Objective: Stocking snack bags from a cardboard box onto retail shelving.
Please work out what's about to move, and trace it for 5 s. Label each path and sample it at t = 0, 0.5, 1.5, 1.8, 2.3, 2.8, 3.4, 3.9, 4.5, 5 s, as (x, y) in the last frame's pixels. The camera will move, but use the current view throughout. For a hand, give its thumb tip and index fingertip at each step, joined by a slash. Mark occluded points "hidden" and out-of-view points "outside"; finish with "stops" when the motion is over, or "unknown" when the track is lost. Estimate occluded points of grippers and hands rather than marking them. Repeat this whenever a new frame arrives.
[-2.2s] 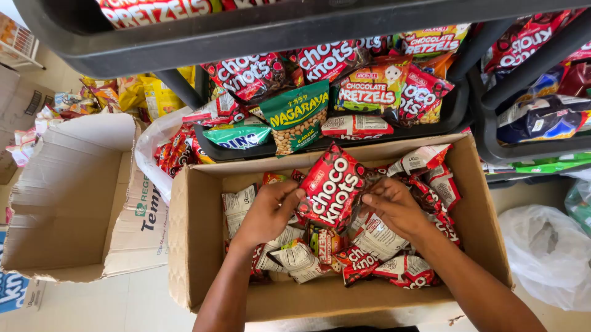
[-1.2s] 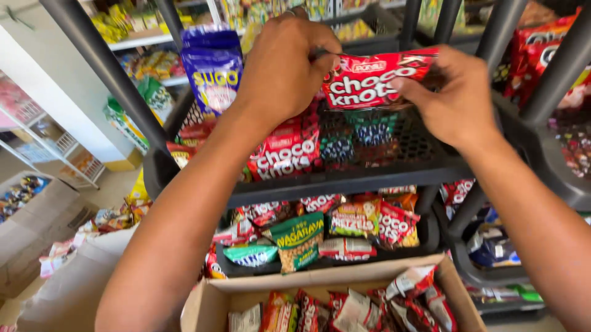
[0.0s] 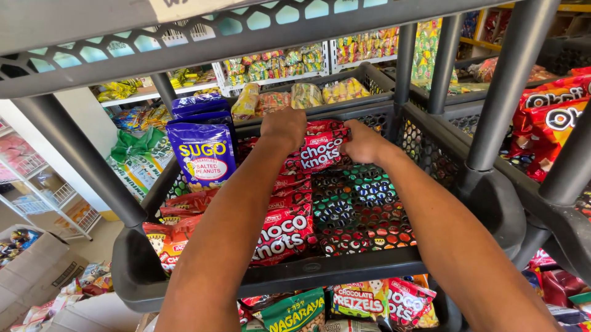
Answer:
red Choco Knots bag: (319, 149) (321, 146) (320, 152) (319, 136) (317, 178) stops
left hand: (295, 133)/(295, 125) (290, 144)/(291, 136) (297, 145)/(288, 136) (333, 188)/(334, 163) outside outside outside outside outside outside
right hand: (340, 149)/(344, 126) (338, 154)/(333, 123) (352, 151)/(352, 113) (342, 143)/(341, 130) outside outside outside outside outside outside

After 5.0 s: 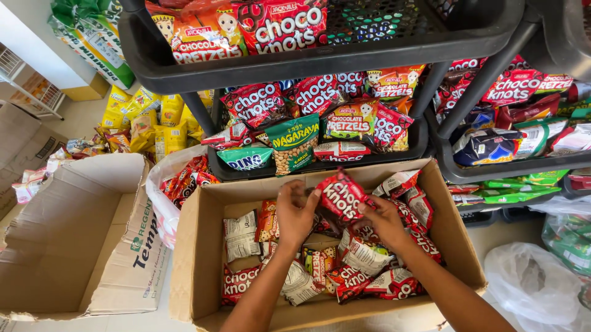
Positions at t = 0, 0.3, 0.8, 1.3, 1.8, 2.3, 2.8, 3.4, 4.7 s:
red Choco Knots bag: (343, 196) (344, 197) (355, 209) (376, 190) outside outside outside outside hidden
left hand: (317, 192)/(307, 186) (316, 195)/(317, 194) (331, 204)/(324, 190) (349, 177)/(343, 178) outside outside outside outside (314, 177)/(306, 160)
right hand: (361, 205)/(354, 200) (365, 199)/(357, 198) (377, 197)/(369, 195) (405, 176)/(399, 172) outside outside outside outside (376, 120)/(383, 100)

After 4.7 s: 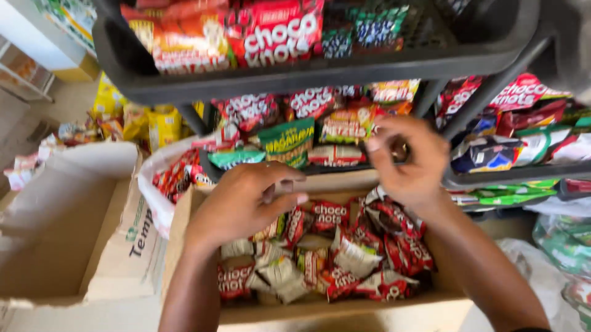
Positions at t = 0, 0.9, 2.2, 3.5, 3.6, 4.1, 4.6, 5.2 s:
red Choco Knots bag: (294, 226) (291, 219) (307, 205) (275, 194) (286, 200) (300, 215) (296, 223) (294, 226)
left hand: (304, 199)/(297, 178) (295, 243)/(295, 236) (282, 204)/(274, 194) (248, 194)/(254, 206) (259, 198)/(262, 210) (277, 204)/(274, 216) (275, 204)/(270, 216) (269, 199)/(274, 209)
right hand: (374, 139)/(382, 119) (310, 250)/(296, 242) (326, 203)/(324, 200) (302, 217)/(302, 218) (305, 214)/(304, 210) (322, 198)/(318, 197) (326, 193)/(314, 194) (322, 198)/(310, 195)

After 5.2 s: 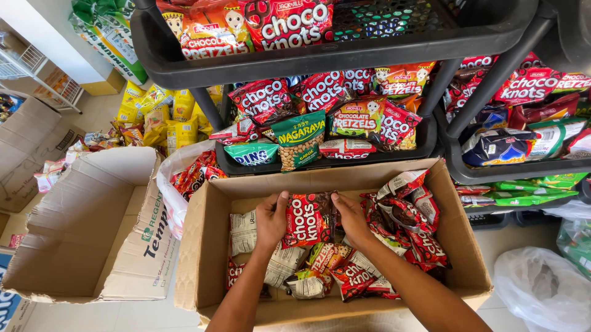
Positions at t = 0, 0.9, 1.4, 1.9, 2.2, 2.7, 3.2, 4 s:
red Choco Knots bag: (308, 219) (318, 213) (338, 192) (401, 95) outside outside outside outside
left hand: (285, 194)/(289, 205) (295, 201)/(297, 208) (307, 198)/(308, 196) (365, 64)/(373, 56) outside outside outside outside
right hand: (334, 196)/(323, 195) (343, 190)/(332, 190) (371, 178)/(365, 179) (413, 126)/(417, 90) outside outside outside (384, 5)/outside

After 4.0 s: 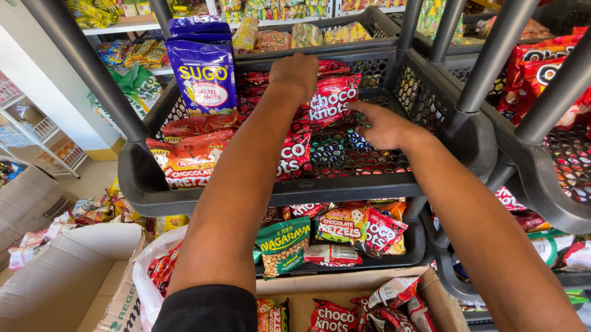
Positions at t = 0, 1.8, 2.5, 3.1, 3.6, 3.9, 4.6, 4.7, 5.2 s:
red Choco Knots bag: (332, 99) (320, 128) stops
red Choco Knots bag: (333, 318) (333, 318) (333, 318) outside (328, 325) (322, 324) (320, 319) (319, 320) outside
right hand: (356, 131)/(347, 105) outside outside outside/(353, 323) outside outside (345, 319)/(346, 303) (344, 327)/(344, 308) (354, 325)/(349, 316)

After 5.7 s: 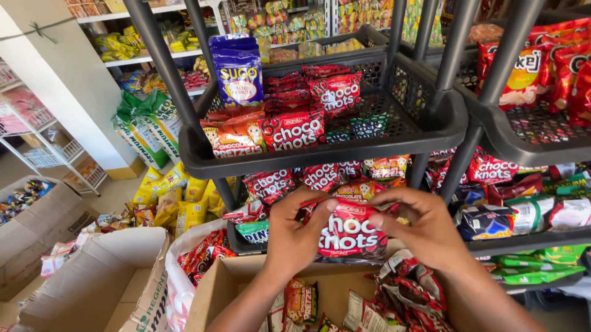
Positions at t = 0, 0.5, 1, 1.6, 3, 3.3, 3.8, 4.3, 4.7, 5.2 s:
red Choco Knots bag: (349, 231) (367, 75) (349, 68) (346, 91) (344, 97) (354, 95) hidden hidden hidden hidden
open cardboard box of snack bags: (332, 295) (332, 295) (332, 295) (332, 295) (332, 295) (332, 295) (332, 295) (332, 295) (332, 284) (334, 315)
left hand: (332, 204)/(330, 204) (336, 72)/(336, 66) (331, 56)/(330, 56) (326, 74)/(324, 74) (340, 80)/(336, 69) (363, 179)/(360, 174) outside/(399, 321) (333, 316)/(324, 285) (289, 271)/(272, 254) (210, 316)/(207, 303)
right hand: (376, 219)/(372, 204) (396, 47)/(403, 49) (370, 47)/(370, 44) (365, 74)/(364, 71) (363, 85)/(364, 64) (374, 85)/(383, 77) (389, 283)/(394, 263) (374, 329)/(353, 313) (409, 267)/(424, 251) (455, 305)/(453, 284)

